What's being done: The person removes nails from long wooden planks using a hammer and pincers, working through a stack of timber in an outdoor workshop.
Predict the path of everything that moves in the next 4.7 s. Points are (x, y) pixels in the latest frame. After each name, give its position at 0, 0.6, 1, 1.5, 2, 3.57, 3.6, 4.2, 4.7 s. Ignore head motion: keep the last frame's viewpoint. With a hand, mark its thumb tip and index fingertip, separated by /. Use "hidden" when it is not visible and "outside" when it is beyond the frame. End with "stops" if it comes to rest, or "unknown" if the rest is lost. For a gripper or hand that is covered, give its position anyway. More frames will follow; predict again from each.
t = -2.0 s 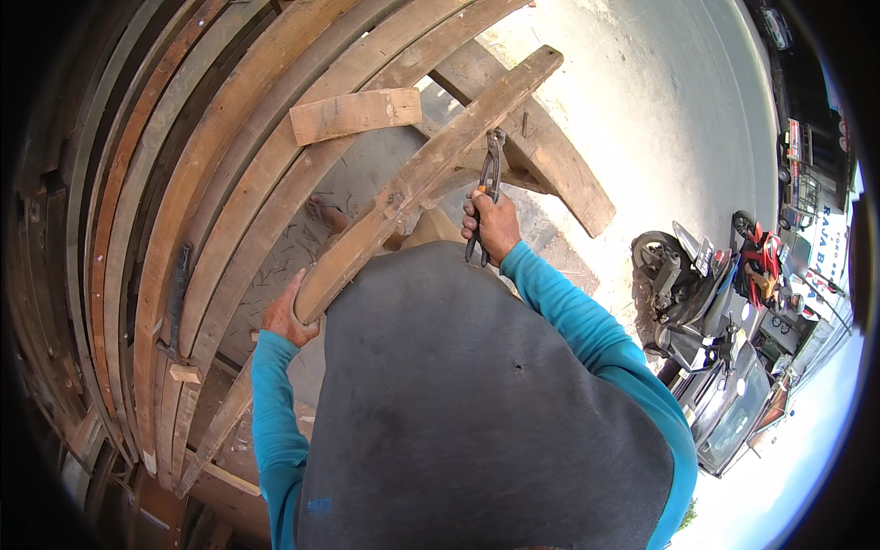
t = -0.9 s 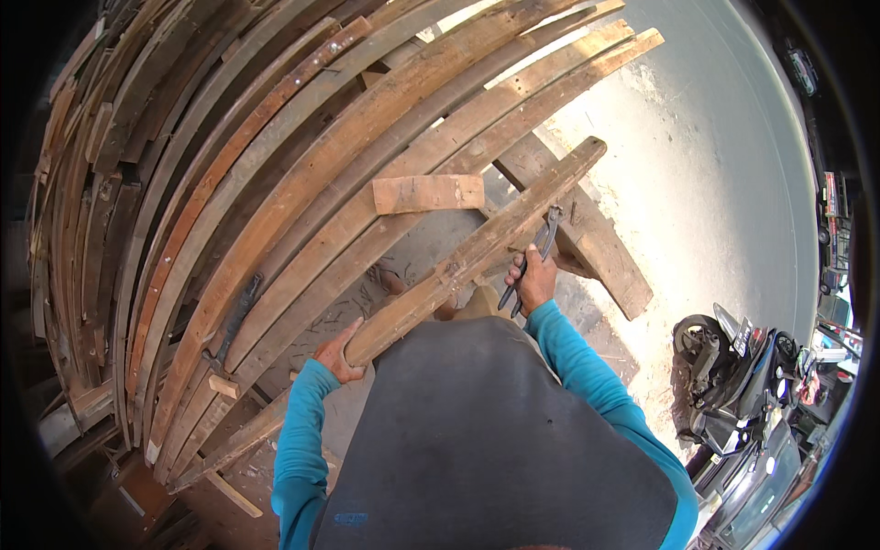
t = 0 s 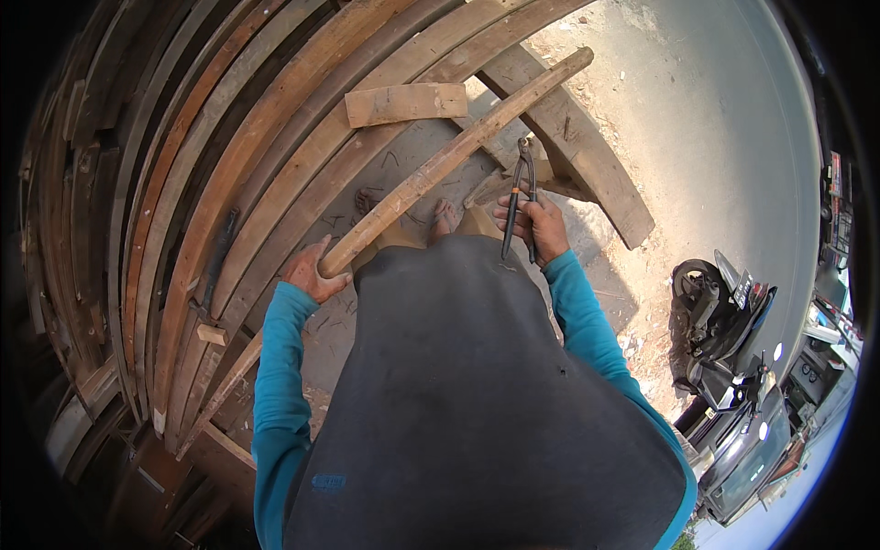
black metal pincers: (523, 190) (558, 163) (553, 175) (553, 161) (512, 180) (536, 174) (537, 176) (594, 142) (520, 153)
long narrow wooden plank: (388, 210) (400, 207) (396, 211) (381, 238) (376, 243) (400, 225) (400, 225) (406, 222) (402, 209)
left hand: (343, 280)/(328, 235) (367, 262)/(363, 211) (360, 272)/(355, 220) (365, 279)/(352, 233) (366, 275)/(355, 226) (364, 277)/(358, 228) (364, 278)/(358, 228) (361, 278)/(357, 231) (357, 268)/(354, 222)
right hand: (525, 205)/(516, 188) (569, 179)/(553, 160) (569, 182)/(550, 166) (572, 166)/(551, 161) (497, 191)/(492, 191) (533, 173)/(525, 177) (530, 176)/(523, 179) (595, 138)/(584, 143) (506, 154)/(502, 159)

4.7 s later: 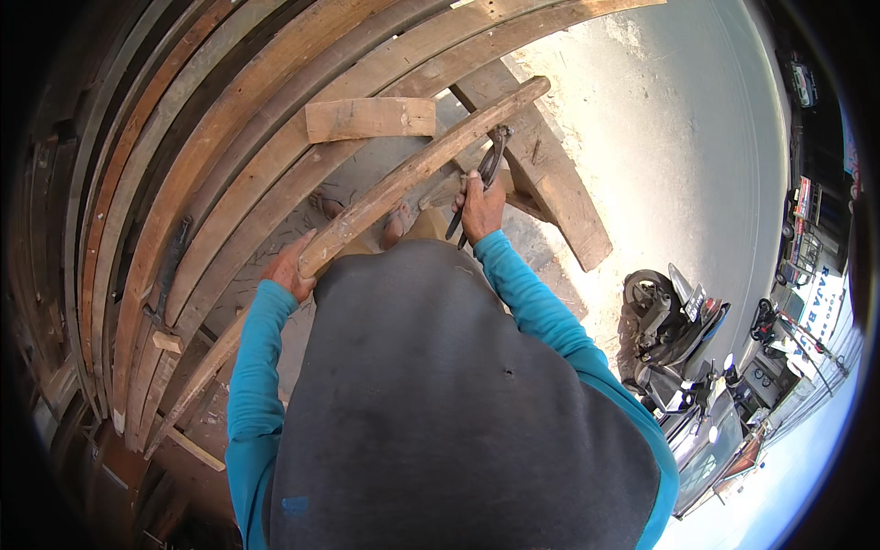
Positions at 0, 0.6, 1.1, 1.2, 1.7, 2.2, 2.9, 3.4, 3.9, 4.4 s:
black metal pincers: (485, 172) (437, 234) (395, 283) (386, 289) (392, 292) (402, 287) (401, 274) (390, 292) (413, 262) (422, 258)
long narrow wooden plank: (357, 217) (319, 243) (289, 279) (291, 279) (299, 282) (298, 282) (287, 292) (288, 277) (295, 277) (299, 278)
left hand: (310, 276)/(308, 229) (297, 297)/(275, 243) (234, 359)/(215, 324) (236, 356)/(222, 323) (241, 360)/(225, 331) (243, 361)/(224, 330) (253, 349)/(232, 317) (250, 343)/(233, 310) (254, 348)/(231, 318) (254, 349)/(231, 318)
right hand: (471, 172)/(466, 176) (432, 254)/(425, 237) (406, 311)/(397, 278) (400, 319)/(391, 287) (407, 318)/(403, 292) (411, 309)/(407, 286) (400, 295)/(401, 281) (389, 313)/(389, 294) (424, 288)/(416, 249) (424, 267)/(411, 268)

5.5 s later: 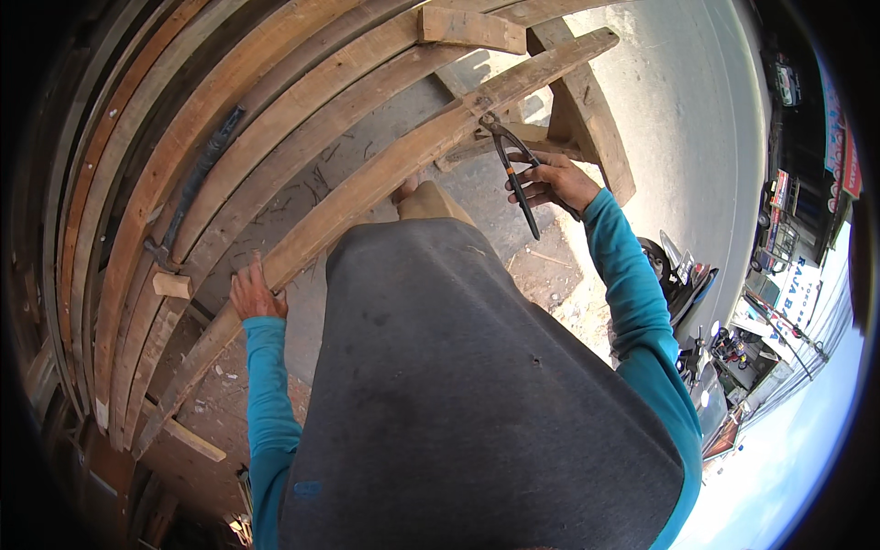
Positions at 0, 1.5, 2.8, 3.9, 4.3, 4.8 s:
black metal pincers: (517, 165) (522, 168) (510, 172) (453, 181) (509, 171) (525, 163)
right hand: (534, 172)/(512, 160) (535, 170)/(516, 165) (515, 182)/(512, 181) (442, 187)/(437, 188) (515, 179)/(503, 174) (534, 166)/(520, 167)

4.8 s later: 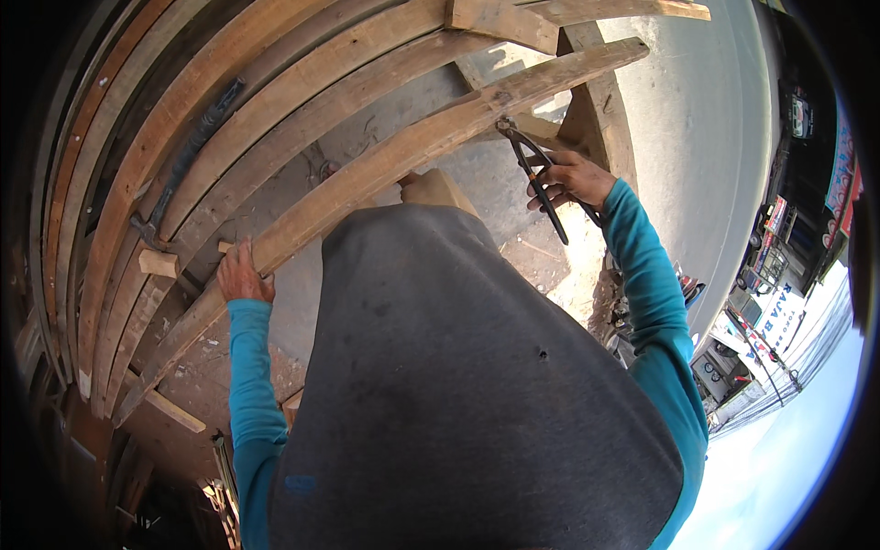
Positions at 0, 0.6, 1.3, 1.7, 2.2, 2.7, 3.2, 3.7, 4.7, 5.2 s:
black metal pincers: (536, 168) (485, 178) (460, 207) (452, 209) (435, 209) (444, 215) (459, 211) (407, 204) (465, 199) (431, 199)
long narrow wooden plank: (344, 190) (336, 194) (332, 192) (328, 200) (323, 201) (317, 197) (319, 201) (326, 188) (327, 198) (318, 171)
left hand: (268, 276)/(248, 237) (268, 275)/(249, 233) (268, 270)/(251, 229) (271, 270)/(253, 229) (271, 268)/(253, 226) (267, 264)/(252, 224) (271, 271)/(253, 229) (265, 264)/(250, 222) (266, 271)/(249, 230) (252, 259)/(244, 223)
right hand: (545, 173)/(530, 170) (471, 174)/(466, 181) (470, 226)/(456, 209) (466, 226)/(449, 202) (422, 215)/(414, 221) (453, 236)/(438, 207) (464, 222)/(439, 208) (397, 204)/(395, 201) (454, 194)/(450, 209) (426, 213)/(421, 204)

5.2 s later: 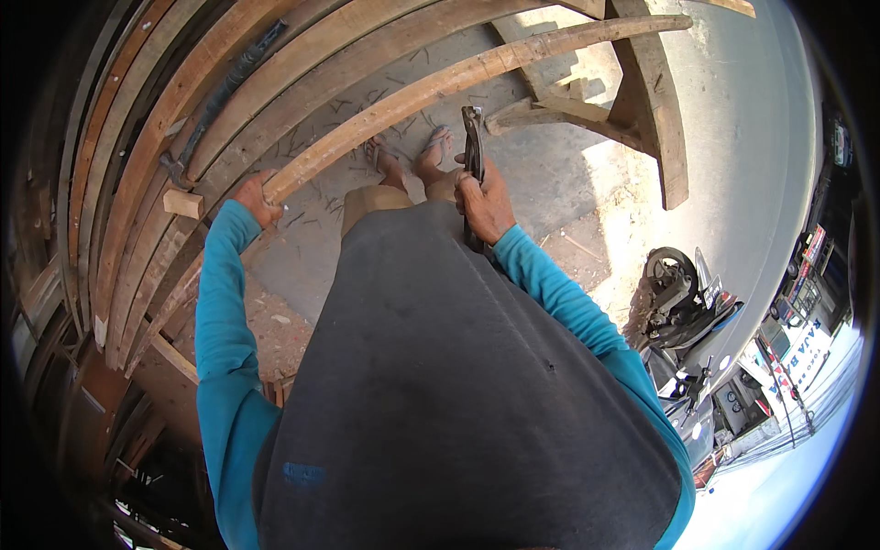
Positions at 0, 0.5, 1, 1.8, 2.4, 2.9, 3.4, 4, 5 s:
black metal pincers: (473, 158) (468, 142) (474, 168) (481, 177) (450, 178) (448, 184) (453, 190) (450, 184) (465, 160)
long narrow wooden plank: (357, 128) (354, 124) (321, 146) (335, 161) (324, 168) (312, 169) (304, 189) (310, 189) (382, 148)
left hand: (279, 210)/(276, 174) (279, 203)/(275, 161) (252, 232)/(241, 195) (257, 244)/(243, 206) (254, 248)/(243, 208) (255, 243)/(244, 205) (267, 241)/(247, 205) (272, 242)/(251, 206) (260, 255)/(245, 215)
right hand: (467, 172)/(462, 164) (475, 176)/(467, 153) (486, 202)/(473, 171) (500, 204)/(485, 176) (437, 197)/(431, 196) (450, 212)/(445, 198) (460, 220)/(465, 180) (462, 221)/(468, 179) (492, 168)/(490, 160)

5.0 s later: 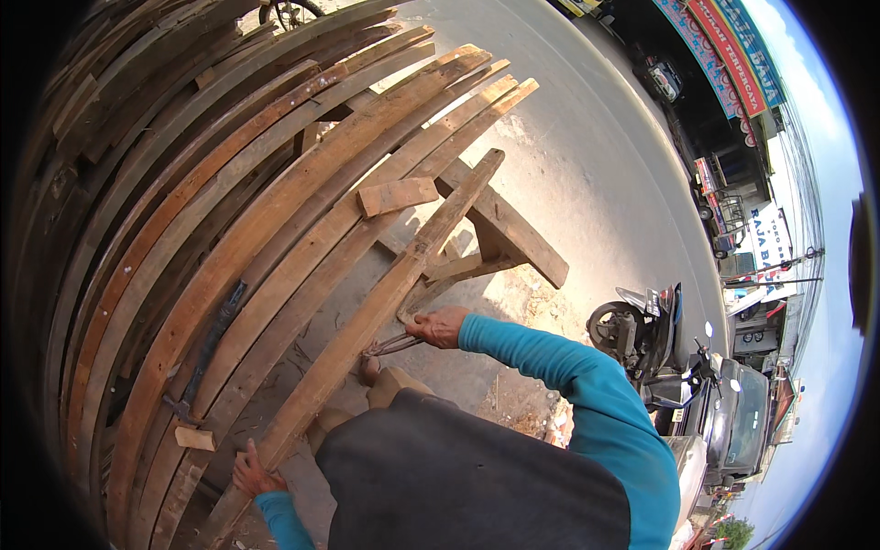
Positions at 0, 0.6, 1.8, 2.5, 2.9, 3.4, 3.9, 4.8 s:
black metal pincers: (401, 341) (397, 382) (361, 382) (389, 409) (381, 417) (382, 435) (328, 493) (309, 486)
long narrow wooden plank: (337, 360) (303, 406) (291, 405) (265, 407) (252, 408) (249, 405) (257, 407) (243, 456)
left hand: (273, 475)/(248, 442) (280, 466)/(254, 435) (273, 459)/(251, 424) (218, 510)/(186, 490) (210, 513)/(192, 501) (211, 500)/(191, 487) (224, 508)/(198, 476) (226, 516)/(206, 490)
right hand: (422, 337)/(418, 332) (417, 397)/(402, 389) (356, 399)/(356, 401) (389, 423)/(383, 406) (388, 434)/(378, 422) (383, 455)/(375, 439) (332, 512)/(327, 501) (319, 504)/(308, 484)

